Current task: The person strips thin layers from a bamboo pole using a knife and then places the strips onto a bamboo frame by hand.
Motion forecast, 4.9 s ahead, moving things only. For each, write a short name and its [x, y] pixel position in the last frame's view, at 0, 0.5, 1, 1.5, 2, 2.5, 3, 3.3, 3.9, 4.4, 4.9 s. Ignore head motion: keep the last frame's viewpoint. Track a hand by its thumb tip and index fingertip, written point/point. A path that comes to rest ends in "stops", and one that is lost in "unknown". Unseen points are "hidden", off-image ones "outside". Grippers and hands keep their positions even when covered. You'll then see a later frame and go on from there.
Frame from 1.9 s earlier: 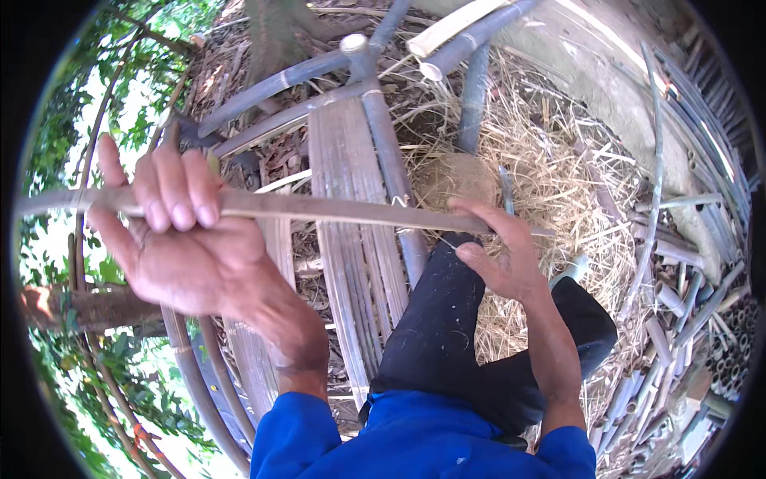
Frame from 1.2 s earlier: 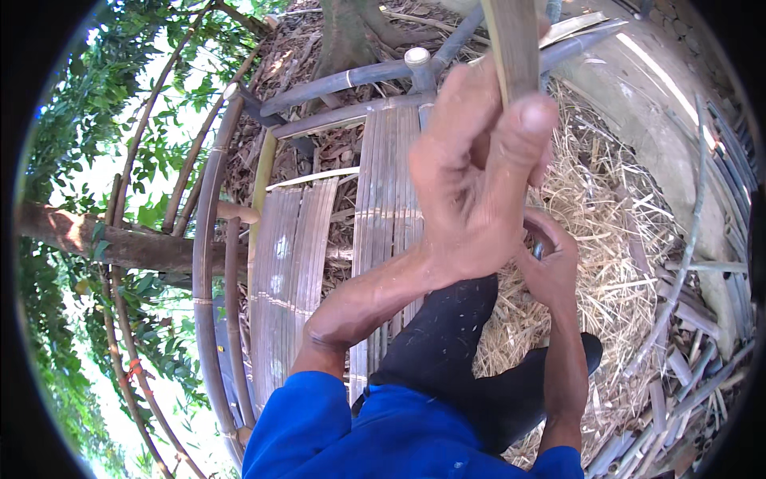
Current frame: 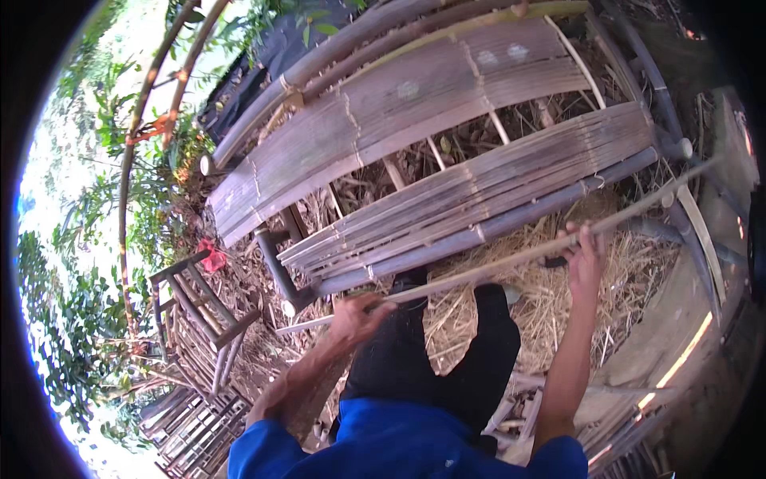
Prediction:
long flat bamboo strip: [491, 267] [485, 199] [463, 204] [467, 186] [392, 186] hidden hidden hidden hidden hidden hidden
bunch of grey bamboo slats: [467, 198] [467, 198] [467, 198] [467, 198] [467, 198] [397, 229] [374, 243] [379, 243] [365, 249] [385, 250] [387, 255]
left hand: [395, 307]/[382, 304] [332, 291]/[323, 300] [304, 288]/[293, 300] [321, 265]/[308, 274] [336, 227]/[322, 219] [320, 241]/[316, 246] [318, 252]/[299, 247] [332, 266]/[312, 259] [313, 250]/[297, 246] [328, 276]/[335, 275] [339, 291]/[339, 291]
right hand: [585, 228]/[585, 220] [508, 174]/[515, 173] [475, 178]/[482, 178] [502, 162]/[507, 166] [473, 201]/[480, 201] [394, 227]/[401, 217] [385, 238]/[386, 227] [386, 226]/[381, 200] [377, 232]/[368, 218] [396, 243]/[410, 232] [405, 249]/[416, 237]

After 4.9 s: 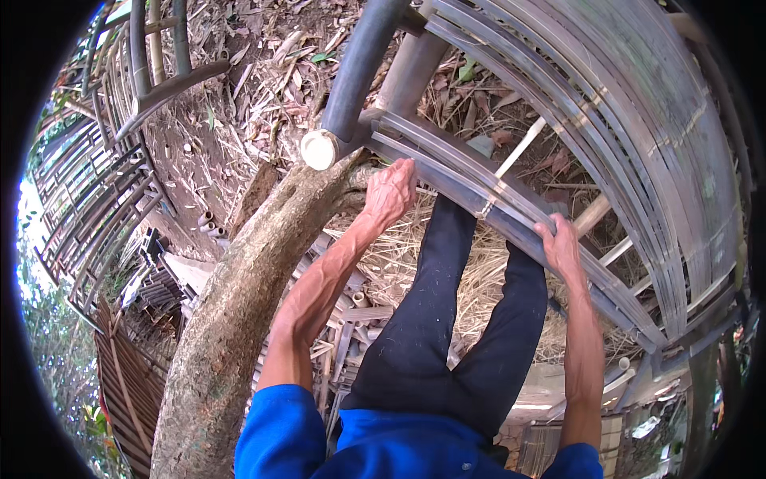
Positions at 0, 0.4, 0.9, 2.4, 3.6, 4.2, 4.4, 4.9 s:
bunch of grey bamboo slats: [515, 206] [512, 211] [517, 214] [523, 205] [547, 218] [543, 201] [538, 195] [530, 197]
left hand: [412, 172]/[409, 170] [420, 181]/[414, 192] [448, 242]/[446, 245] [474, 150]/[438, 107] [475, 96]/[460, 86] [444, 103]/[450, 105] [446, 106]/[446, 114] [474, 125]/[434, 84]
right hand: [537, 224]/[550, 219] [540, 230]/[552, 224] [539, 234]/[552, 227] [558, 251]/[575, 245] [587, 208]/[605, 194] [573, 202]/[586, 196] [567, 204]/[576, 196] [563, 209]/[575, 201]

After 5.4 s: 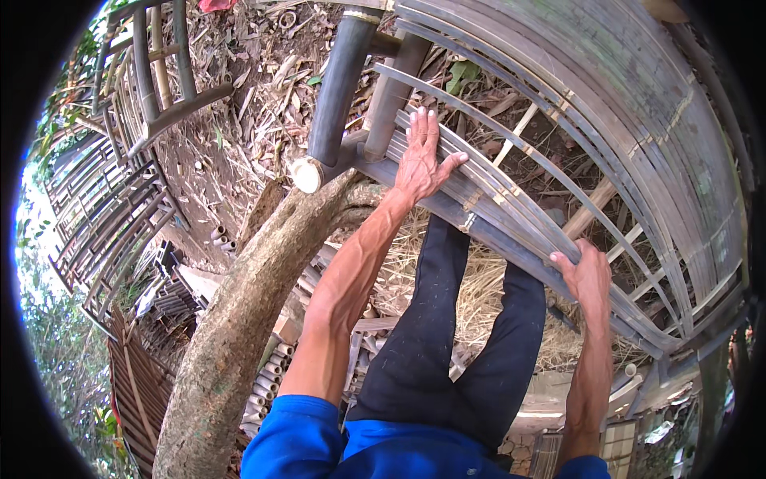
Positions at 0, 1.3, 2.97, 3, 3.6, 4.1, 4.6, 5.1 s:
bunch of grey bamboo slats: [515, 213] [517, 215] [519, 220] [519, 220] [523, 218] [531, 220] stops
thin grey bamboo slat: [548, 164] [548, 164] [532, 198] [532, 199] [540, 198] hidden hidden hidden
pair of grey bamboo slats: hidden hidden [588, 147] [588, 147] [588, 147] [588, 147] [559, 169] [546, 174]
left hand: [466, 158]/[428, 111] [451, 141]/[439, 129] [468, 156]/[452, 121] [470, 156]/[454, 121] [468, 151]/[450, 114] [442, 63]/[444, 67] [432, 94]/[444, 108] [462, 121]/[429, 88]
right hand: [555, 255]/[574, 249] [550, 212]/[556, 211] [556, 229]/[571, 231] [557, 230]/[572, 233] [565, 226]/[576, 224] [603, 200]/[636, 183] [579, 193]/[595, 188] [570, 198]/[584, 197]

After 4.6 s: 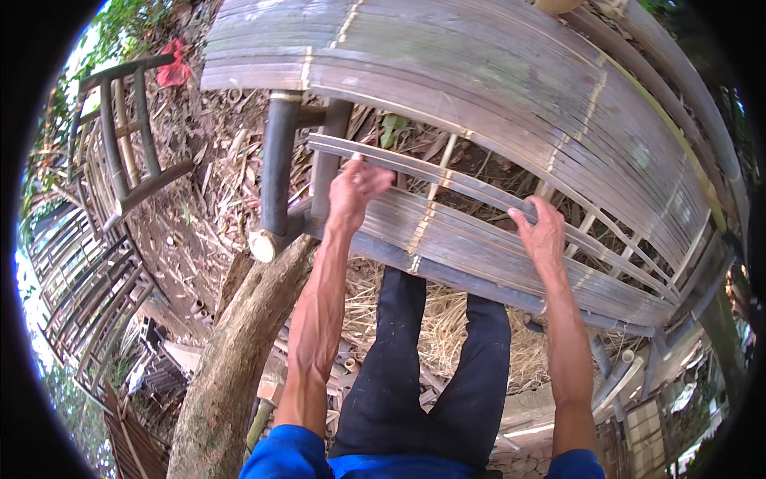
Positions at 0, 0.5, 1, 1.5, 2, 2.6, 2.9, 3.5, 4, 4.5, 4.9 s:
long flat bamboo strip: hidden hidden [487, 152] [487, 152] [493, 157] [476, 200] [477, 199] [498, 207] [635, 272] stops
pair of grey bamboo slats: [491, 195] [481, 203] [479, 209] [477, 210] hidden hidden hidden hidden hidden hidden hidden
left hand: [359, 155]/[373, 165] [392, 173]/[358, 148] [410, 181]/[378, 152] [405, 184]/[369, 155] [390, 150]/[366, 118] [405, 172]/[389, 149] [400, 169]/[384, 149] [403, 169]/[395, 157] [415, 167]/[404, 158] [391, 171]/[380, 155] [417, 177]/[410, 170]
right hand: [513, 212]/[529, 202] [508, 218]/[524, 214] [523, 243]/[542, 245] [515, 239]/[530, 233] [529, 203]/[542, 183] [525, 239]/[537, 237] [526, 230]/[535, 225] [552, 220]/[554, 228] [518, 189]/[522, 193] [528, 183]/[531, 194] [509, 256]/[511, 262]

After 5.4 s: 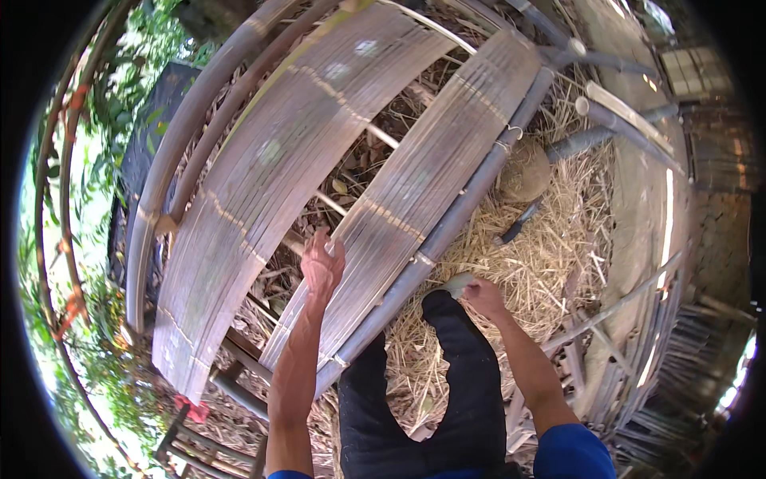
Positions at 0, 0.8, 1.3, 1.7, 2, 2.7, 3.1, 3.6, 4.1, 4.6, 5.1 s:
black-handled machete: [521, 223] [517, 221] [551, 223] [608, 170] [552, 56] outside [478, 8] [491, 33] [542, 63] [569, 118] [598, 224]
left hand: [338, 241]/[328, 231] [369, 170]/[358, 185] [368, 173]/[355, 184] [380, 165]/[374, 177] [382, 169]/[382, 184] [385, 173]/[384, 184] [387, 177]/[388, 190] [388, 176]/[386, 188] [378, 173]/[377, 190] [373, 161]/[365, 182] [389, 157]/[382, 159]
right hand: [463, 290]/[466, 288] [495, 239]/[508, 242] [540, 248]/[540, 253] [622, 191]/[620, 191] [572, 97]/[580, 100] [484, 1]/outside [504, 15]/[498, 13] [526, 53]/[523, 41] [559, 127]/[564, 124] [553, 188]/[565, 181] [539, 267]/[556, 266]

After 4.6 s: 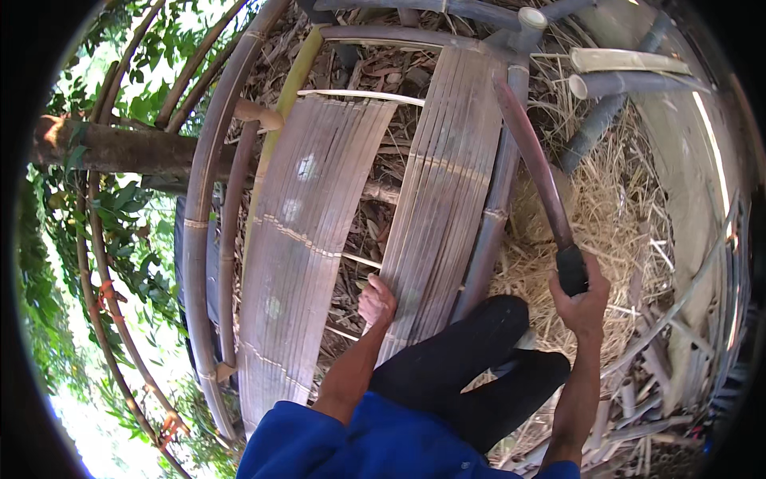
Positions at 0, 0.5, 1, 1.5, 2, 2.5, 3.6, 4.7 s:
black-handled machete: [546, 192] [606, 333] [595, 355] [600, 339] [622, 363] [632, 347] [559, 320] [541, 327]
pale bamboo strip: hidden [352, 224] [349, 233] [320, 247] [432, 330] [439, 303] [405, 268] [482, 376]
left hand: [375, 273]/[378, 289] [382, 271]/[381, 269] [336, 304]/[324, 287] [315, 299]/[305, 285] [427, 361]/[435, 346] [498, 478]/[509, 441] [97, 379]/[152, 391] unknown
right hand: [557, 272]/[573, 254] [541, 381]/[564, 374] [544, 388]/[551, 382] [548, 373]/[563, 364] [566, 378]/[573, 368] [594, 334]/[600, 339] [530, 358]/[552, 353] [523, 352]/[535, 346]

